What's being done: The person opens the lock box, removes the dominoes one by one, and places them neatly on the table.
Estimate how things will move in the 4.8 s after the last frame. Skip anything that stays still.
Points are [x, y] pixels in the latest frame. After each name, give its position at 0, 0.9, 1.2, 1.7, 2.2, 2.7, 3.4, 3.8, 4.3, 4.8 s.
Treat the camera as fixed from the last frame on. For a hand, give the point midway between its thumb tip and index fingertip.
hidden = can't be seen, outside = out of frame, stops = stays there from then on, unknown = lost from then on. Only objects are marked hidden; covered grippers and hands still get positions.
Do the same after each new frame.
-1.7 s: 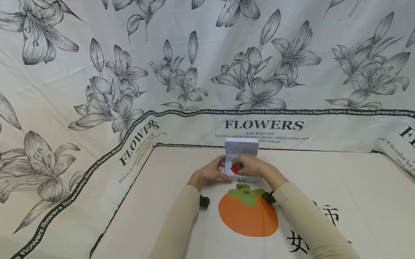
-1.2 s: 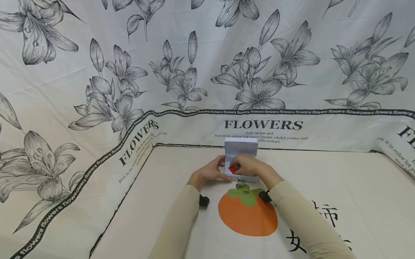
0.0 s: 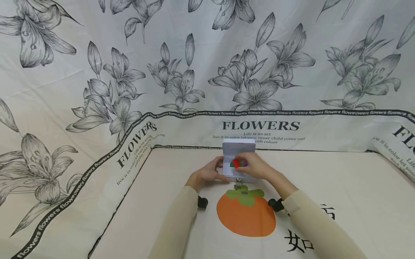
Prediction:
red domino: [236, 163] [254, 165] [261, 166] [271, 168] [276, 169] stops
right hand: [241, 165] [258, 166] [266, 167] [274, 170] [280, 172] [280, 173] [279, 173] [281, 173] [282, 171] [273, 169]

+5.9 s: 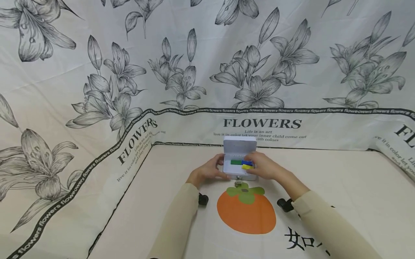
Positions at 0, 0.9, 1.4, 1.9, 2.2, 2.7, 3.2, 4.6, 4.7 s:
yellow domino: [247, 167] [245, 168] [244, 169] [243, 170] [243, 170] [242, 169] [240, 167] [257, 163] [259, 163]
right hand: [251, 166] [251, 168] [251, 170] [250, 170] [249, 170] [247, 170] [245, 168] [262, 165] [264, 165]

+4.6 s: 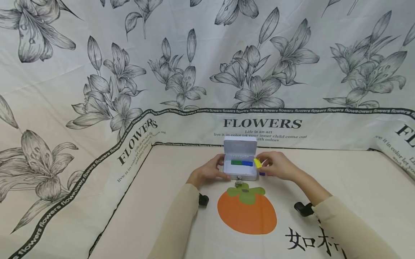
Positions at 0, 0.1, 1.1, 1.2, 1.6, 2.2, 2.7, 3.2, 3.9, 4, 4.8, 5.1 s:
yellow domino: [257, 163] [259, 163] [280, 167] [282, 167] [286, 169] stops
right hand: [262, 165] [264, 165] [284, 169] [286, 169] [290, 172] [289, 172] [288, 172] [288, 173] [291, 173] [290, 173] [271, 167] [261, 165]

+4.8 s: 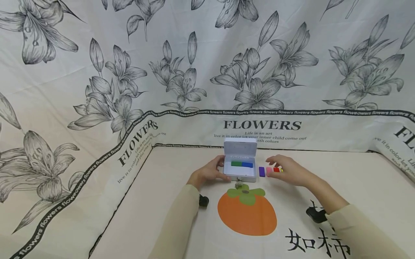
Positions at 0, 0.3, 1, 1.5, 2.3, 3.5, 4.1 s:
right hand: [271, 168] [261, 166] [249, 165] [249, 166] [249, 168] stops

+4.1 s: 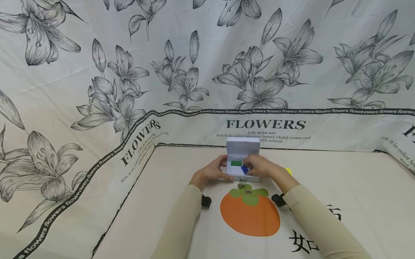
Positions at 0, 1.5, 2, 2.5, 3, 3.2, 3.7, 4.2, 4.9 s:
blue domino: [245, 169] [244, 166] [248, 163] [255, 158] [268, 161] [274, 162] [287, 167] [297, 170] [298, 173]
right hand: [251, 171] [249, 167] [253, 163] [261, 159] [272, 163] [277, 164] [291, 168] [300, 172] [301, 174]

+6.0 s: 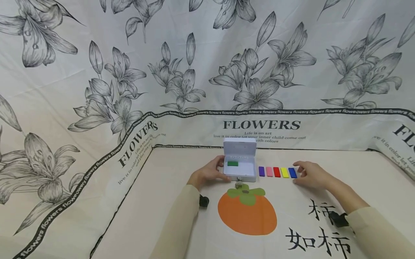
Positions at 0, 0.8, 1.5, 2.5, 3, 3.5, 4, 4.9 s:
right hand: [298, 173] [282, 167] [256, 165] [243, 165] [240, 166] [238, 166] [234, 167] [233, 166]

